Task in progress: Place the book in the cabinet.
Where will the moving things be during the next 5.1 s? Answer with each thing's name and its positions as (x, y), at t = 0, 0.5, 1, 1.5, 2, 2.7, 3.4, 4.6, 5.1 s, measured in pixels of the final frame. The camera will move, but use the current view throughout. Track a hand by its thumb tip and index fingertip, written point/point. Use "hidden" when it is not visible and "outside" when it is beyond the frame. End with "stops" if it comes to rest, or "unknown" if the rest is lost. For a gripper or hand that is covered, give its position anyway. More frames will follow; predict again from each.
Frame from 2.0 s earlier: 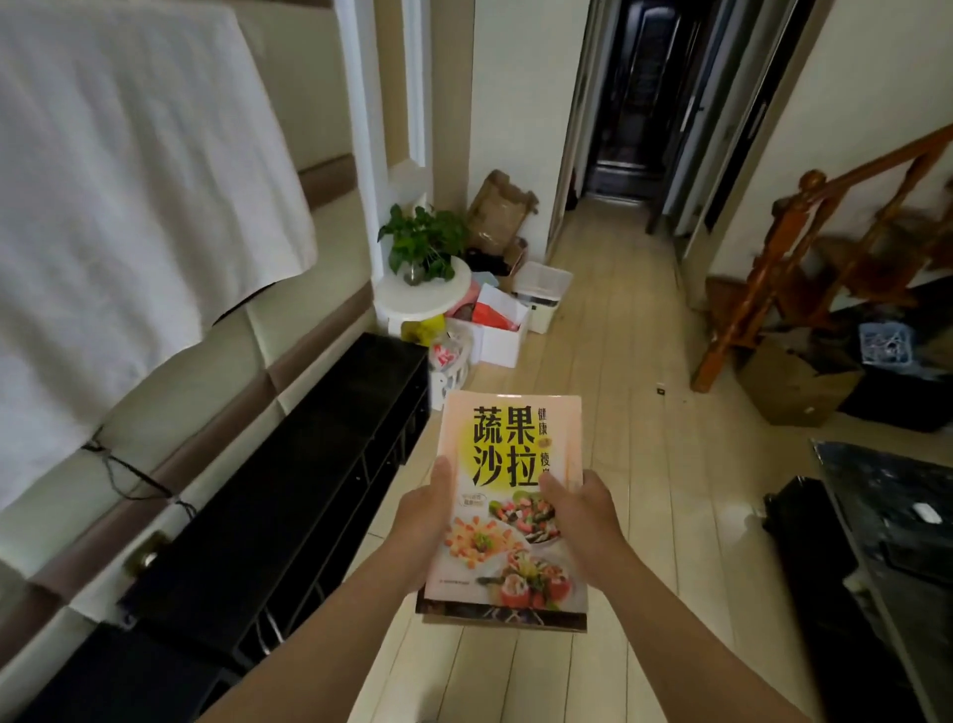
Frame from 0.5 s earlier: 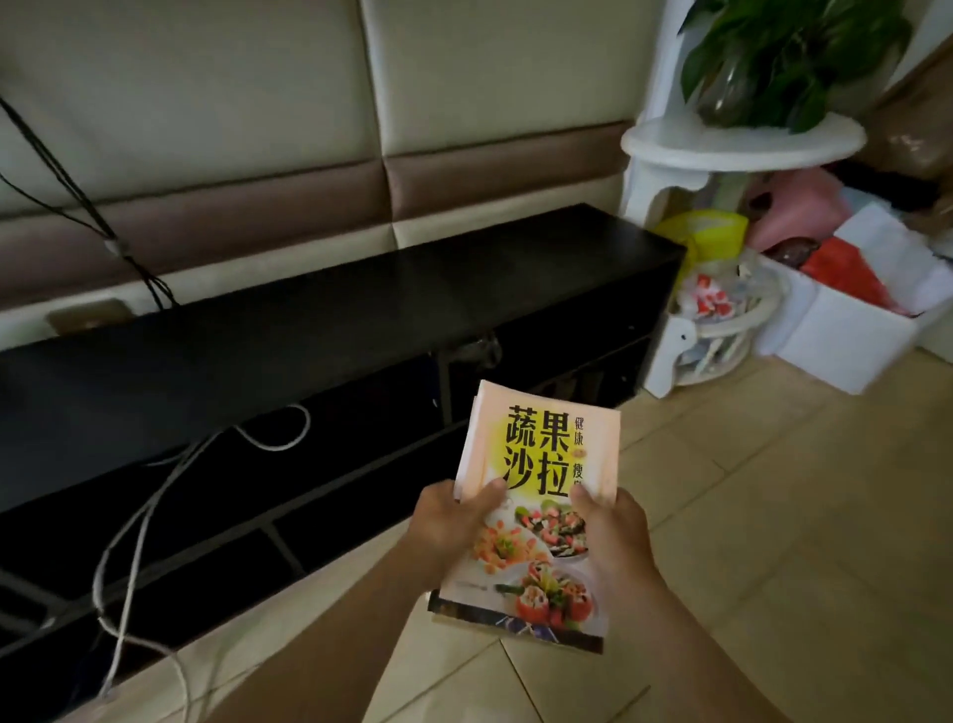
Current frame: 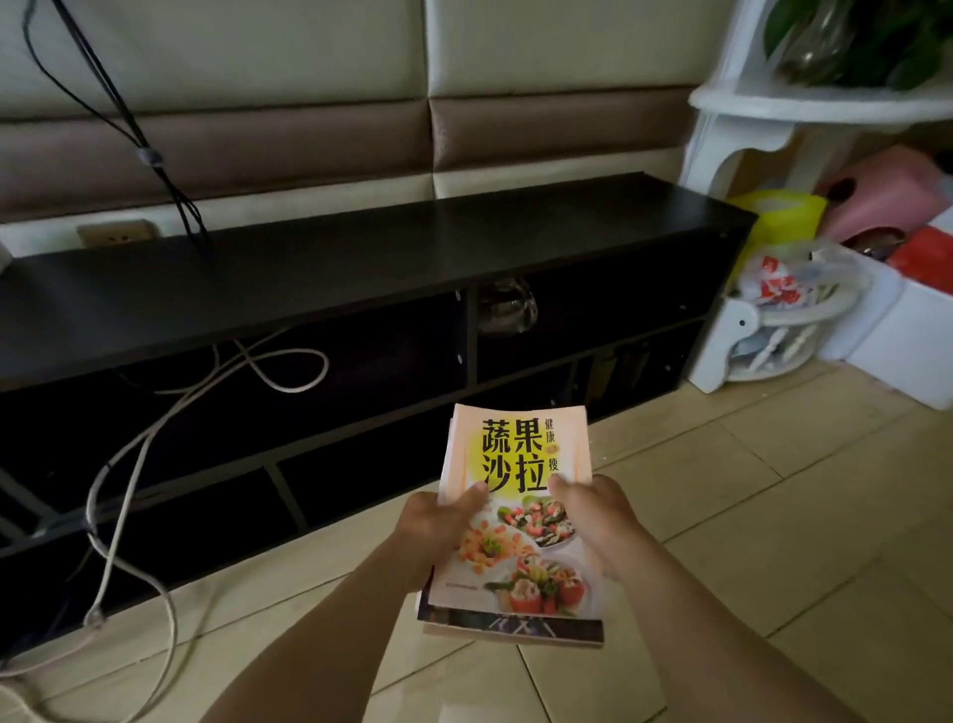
stack of books with salad cookbook on top: (515, 522) (534, 523) (456, 535) (426, 499) (387, 471) (380, 476) (374, 476) (381, 458) (381, 458)
left hand: (492, 487)/(474, 511) (505, 485)/(486, 511) (413, 498)/(399, 523) (380, 474)/(368, 501) (364, 482)/(352, 467) (356, 494)/(353, 454) (355, 486)/(353, 459) (358, 472)/(353, 439) (243, 430)/(230, 401)
right hand: (555, 478)/(561, 501) (568, 481)/(577, 501) (472, 510)/(483, 521) (439, 503)/(455, 504) (406, 444)/(424, 435) (380, 442)/(391, 438) (389, 447)/(408, 442) (413, 434)/(432, 419) (299, 389)/(322, 375)

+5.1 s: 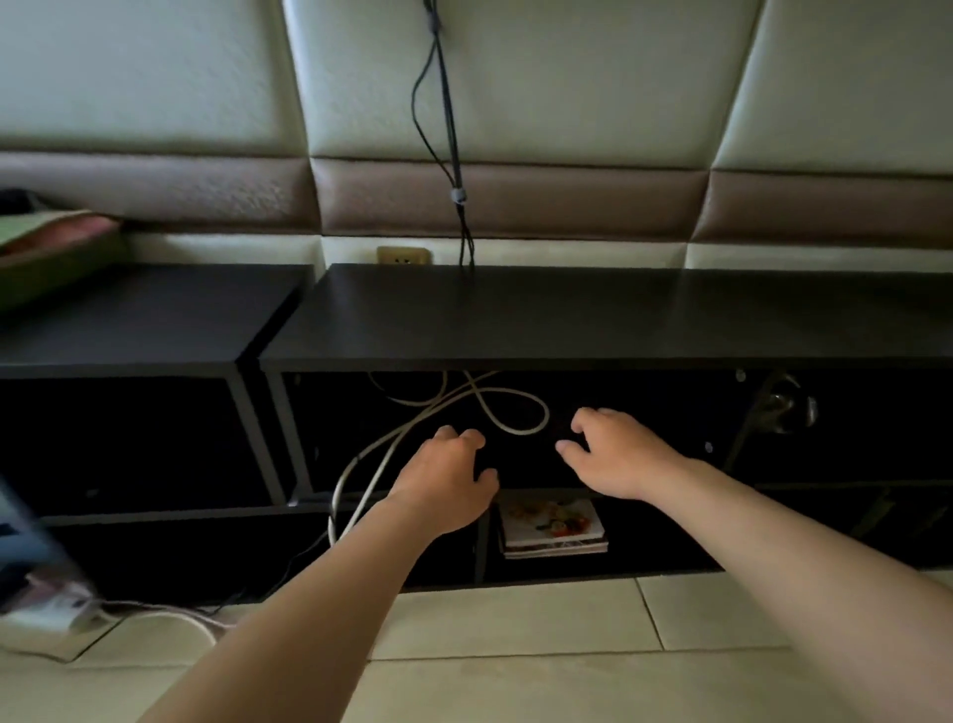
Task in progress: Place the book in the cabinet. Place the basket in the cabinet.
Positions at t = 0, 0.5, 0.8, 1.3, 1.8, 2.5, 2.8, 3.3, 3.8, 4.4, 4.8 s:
left hand: (496, 464)/(482, 429) (462, 476)/(449, 442) (477, 458)/(468, 425) (204, 169)/(206, 178) unknown
right hand: (558, 437)/(571, 426) (561, 453)/(575, 431) (526, 445)/(540, 424) (305, 208)/(317, 208) unknown

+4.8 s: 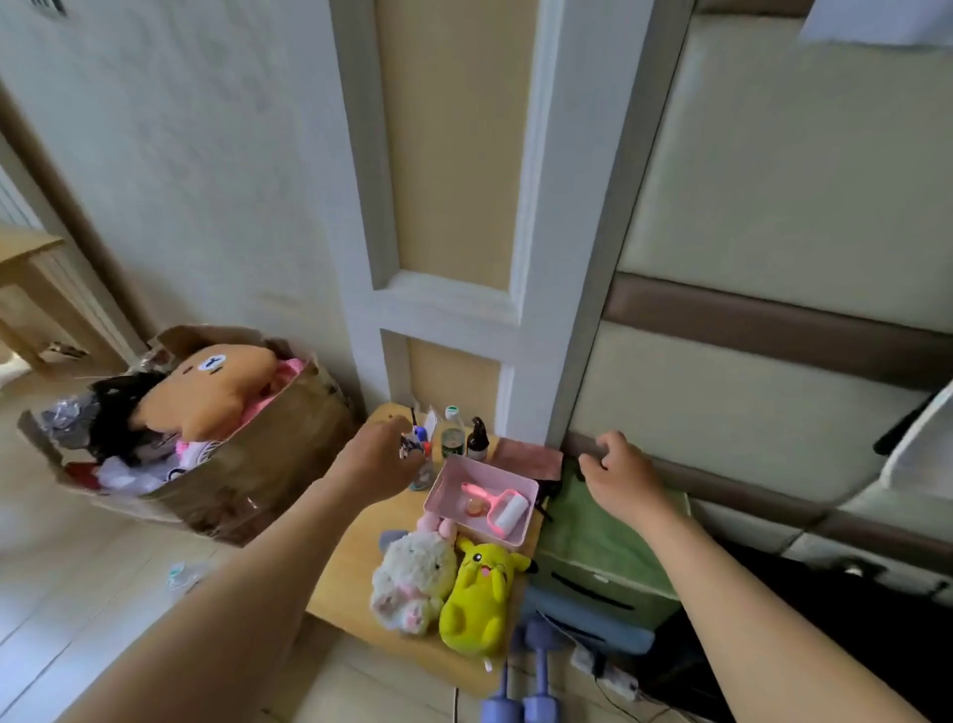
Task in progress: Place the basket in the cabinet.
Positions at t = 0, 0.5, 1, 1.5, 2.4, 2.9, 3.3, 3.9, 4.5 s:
pink plastic basket with lint roller: (481, 501) (481, 501) (481, 501) (482, 503) (527, 492) (678, 533) (762, 649) outside outside
left hand: (419, 448)/(411, 429) (447, 440)/(443, 427) (452, 459)/(445, 446) (433, 493)/(433, 494) (468, 480)/(469, 478) (599, 509)/(602, 502) (660, 601)/(662, 594) (762, 718)/(769, 715) outside
right hand: (585, 454)/(597, 446) (597, 461)/(609, 452) (555, 475)/(561, 479) (525, 519)/(527, 521) (583, 518)/(581, 515) (758, 583)/(757, 581) outside outside outside

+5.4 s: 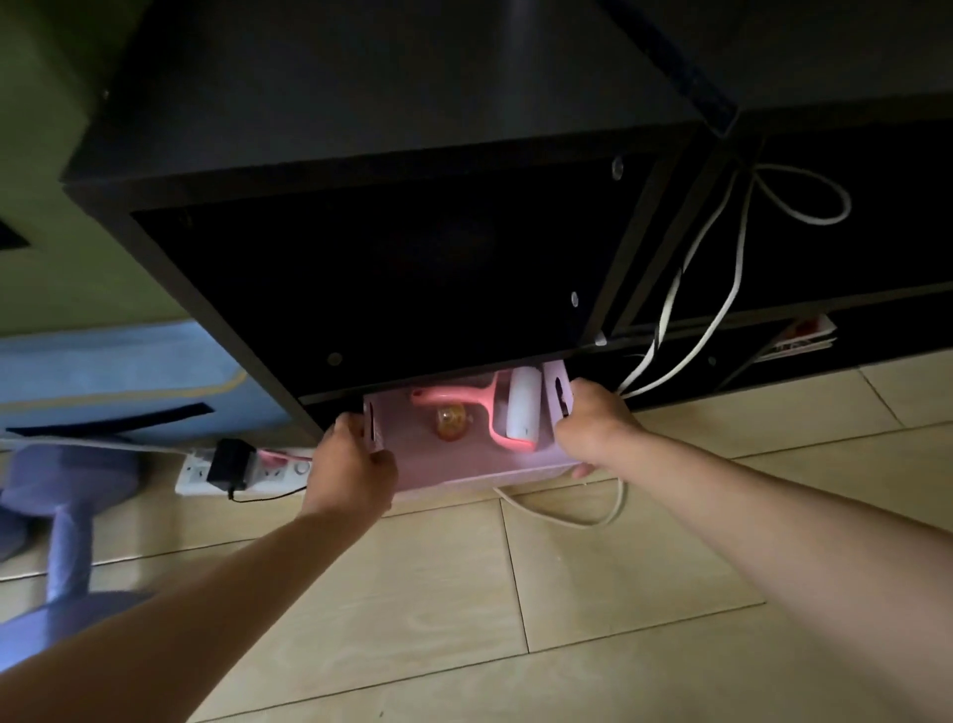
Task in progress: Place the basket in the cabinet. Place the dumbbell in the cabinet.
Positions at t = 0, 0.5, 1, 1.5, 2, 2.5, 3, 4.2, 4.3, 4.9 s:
pink plastic basket with lint roller: (468, 428) (450, 454) (446, 465) (477, 439) (500, 401) (517, 378) stops
purple dumbbell: (10, 534) (10, 534) (10, 534) (10, 534) (10, 534) (10, 534) (10, 534) (10, 534) (10, 534) outside
purple dumbbell: (70, 552) (70, 552) (70, 552) (70, 552) (70, 552) (70, 552) (70, 552) (70, 552) (70, 552) (99, 565)
bunch of white, black and pink cables: (643, 373) (643, 373) (651, 381) (633, 443) (616, 436) (615, 443) (603, 429) (506, 456) stops
left hand: (369, 457)/(374, 437) (342, 502)/(345, 475) (325, 509)/(323, 483) (365, 478)/(369, 454) (408, 410)/(406, 404) (460, 388)/(440, 387) (449, 415)/(438, 393) outside outside outside
right hand: (571, 426)/(564, 410) (554, 446)/(563, 447) (632, 435)/(594, 382) (659, 486)/(616, 461) (638, 492)/(590, 441) (626, 492)/(585, 448) (614, 490)/(555, 428) (82, 563)/(117, 520) (62, 543)/(107, 512) (62, 531)/(90, 531)

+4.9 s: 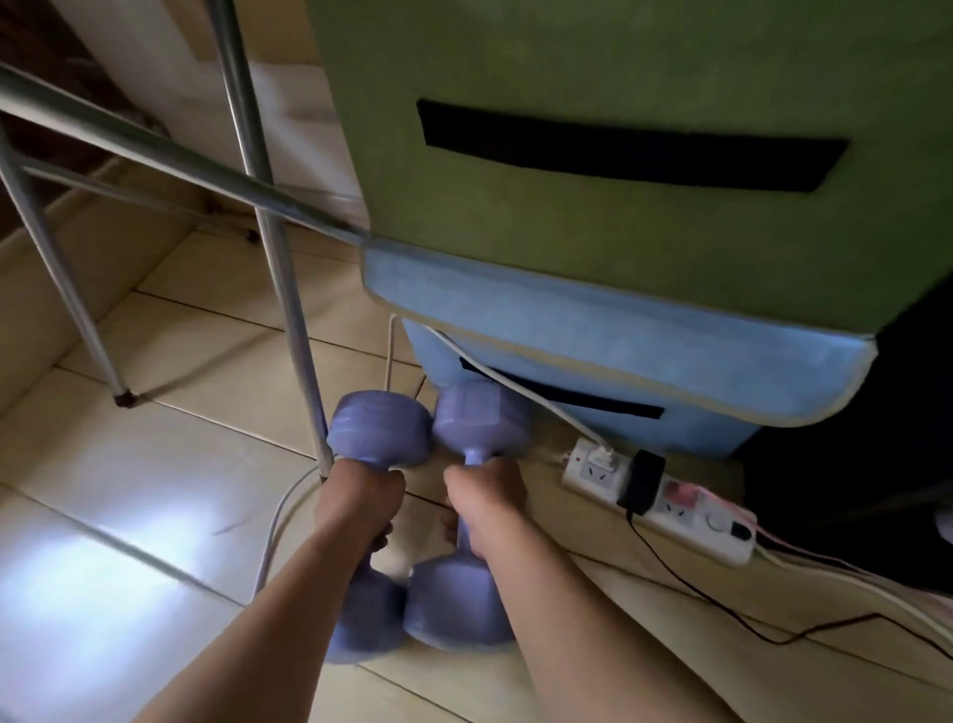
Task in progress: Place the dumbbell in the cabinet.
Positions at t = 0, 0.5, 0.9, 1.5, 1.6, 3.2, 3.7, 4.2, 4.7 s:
purple dumbbell: (369, 522) (375, 519) (391, 627) outside outside outside outside outside outside
purple dumbbell: (472, 519) (475, 518) (521, 641) outside outside outside outside outside outside
left hand: (387, 482)/(382, 491) (388, 491)/(388, 494) (415, 576)/(411, 587) outside outside outside unknown
right hand: (453, 470)/(458, 474) (456, 479)/(453, 477) (495, 582)/(502, 589) outside outside outside unknown

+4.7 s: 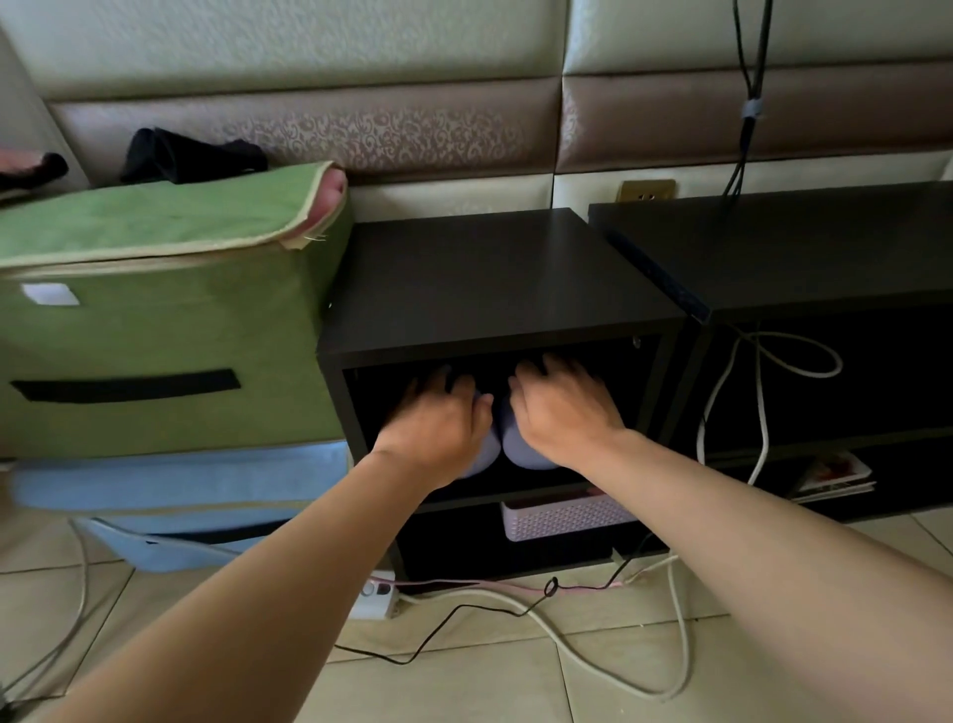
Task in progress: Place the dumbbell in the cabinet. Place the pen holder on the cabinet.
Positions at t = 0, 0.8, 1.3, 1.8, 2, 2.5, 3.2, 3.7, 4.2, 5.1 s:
left hand: (479, 395)/(460, 411) (490, 403)/(466, 397) (496, 455)/(483, 430) (499, 440)/(486, 448) (440, 141)/(421, 129) unknown
right hand: (519, 394)/(537, 402) (533, 415)/(539, 409) (531, 454)/(538, 442) (530, 435)/(532, 437) (455, 106)/(463, 131) unknown

